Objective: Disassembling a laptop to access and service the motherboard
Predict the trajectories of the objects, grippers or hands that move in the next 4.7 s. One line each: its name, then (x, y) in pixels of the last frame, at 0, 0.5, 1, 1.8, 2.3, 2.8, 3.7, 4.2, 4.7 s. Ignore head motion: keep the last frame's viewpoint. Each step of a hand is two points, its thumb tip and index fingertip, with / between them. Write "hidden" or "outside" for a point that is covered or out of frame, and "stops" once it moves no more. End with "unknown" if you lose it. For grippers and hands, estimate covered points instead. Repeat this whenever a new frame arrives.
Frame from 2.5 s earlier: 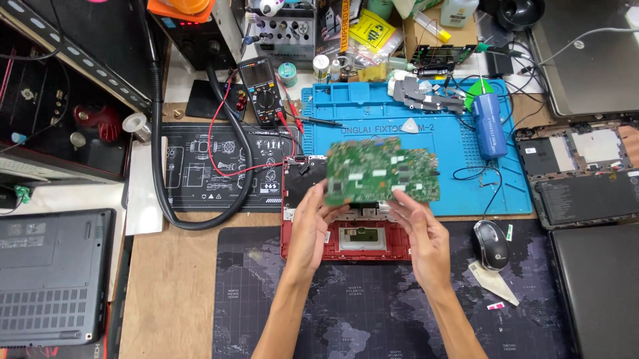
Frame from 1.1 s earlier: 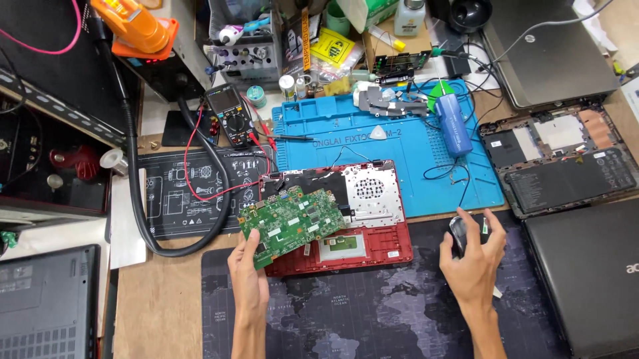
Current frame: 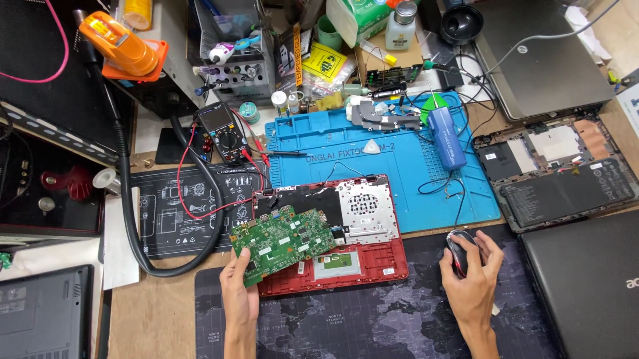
green laptop motherboard: (283, 242) (285, 244) (280, 246) (284, 251) (353, 237) (383, 223) (381, 228) (366, 225) (331, 231)
red laptop palmrest case: (329, 235) (329, 235) (329, 235) (352, 225) (489, 219) (565, 181) (565, 176) stops
left hand: (246, 250)/(258, 253) (249, 254)/(260, 253) (244, 256)/(251, 255) (240, 262)/(245, 250) (304, 238)/(307, 231) (339, 223)/(341, 223) (341, 228)/(330, 223) (326, 227)/(328, 221) (301, 233)/(312, 229)
right hand: (449, 254)/(454, 238) (426, 259)/(442, 239) (393, 263)/(415, 238) (375, 264)/(393, 237) (558, 252)/(551, 240) (626, 214)/(613, 207) (599, 215)/outside (576, 213)/(637, 208) (340, 278)/(350, 215)

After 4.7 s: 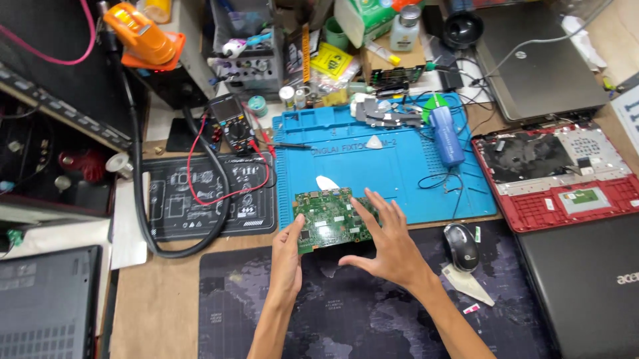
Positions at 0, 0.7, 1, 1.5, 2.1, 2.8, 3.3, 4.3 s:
green laptop motherboard: (332, 217) (318, 216) (326, 215) stops
small bottle with white nozzle: (301, 99) (301, 99) (301, 99) (301, 99) (327, 98) (381, 185) (380, 187) (376, 178)
left hand: (303, 218)/(314, 215) (283, 204)/(287, 198) (282, 180)/(290, 177) (286, 182)/(293, 179) (285, 182)/(293, 179) stops
right hand: (339, 263)/(351, 201) (328, 242)/(330, 190) (324, 244)/(330, 187) (297, 127)/(301, 105) (323, 105)/(327, 85) (384, 165)/(372, 168) (382, 164)/(369, 167) (369, 189)/(376, 152)

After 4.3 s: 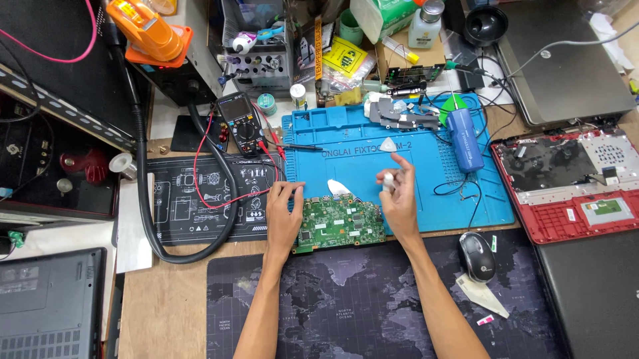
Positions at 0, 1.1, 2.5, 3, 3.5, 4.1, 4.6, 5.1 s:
small bottle with white nozzle: (388, 182) (384, 173) (330, 203) (329, 207) stops
left hand: (298, 188)/(306, 187) (298, 189)/(306, 187) (321, 220)/(301, 197) stops
right hand: (382, 195)/(391, 156) (372, 179)/(383, 165) (327, 205)/(329, 199) (325, 208)/(328, 202) stops

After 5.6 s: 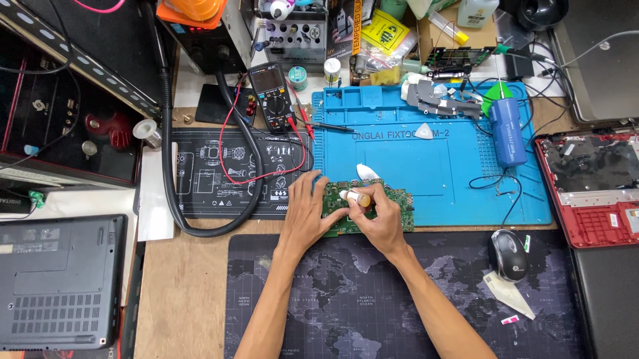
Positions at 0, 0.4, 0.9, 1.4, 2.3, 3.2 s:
small bottle with white nozzle: (355, 197) (357, 195) (356, 196) (352, 198) (358, 191) (333, 207)
left hand: (350, 211)/(330, 182) (351, 212)/(329, 183) (350, 212)/(330, 182) (350, 212)/(329, 183) (348, 207)/(329, 182) (336, 212)/(330, 200)
right hand: (352, 201)/(356, 195) (354, 198)/(358, 192) (351, 198)/(356, 189) (348, 203)/(353, 194) (355, 197)/(364, 183) (331, 219)/(332, 202)

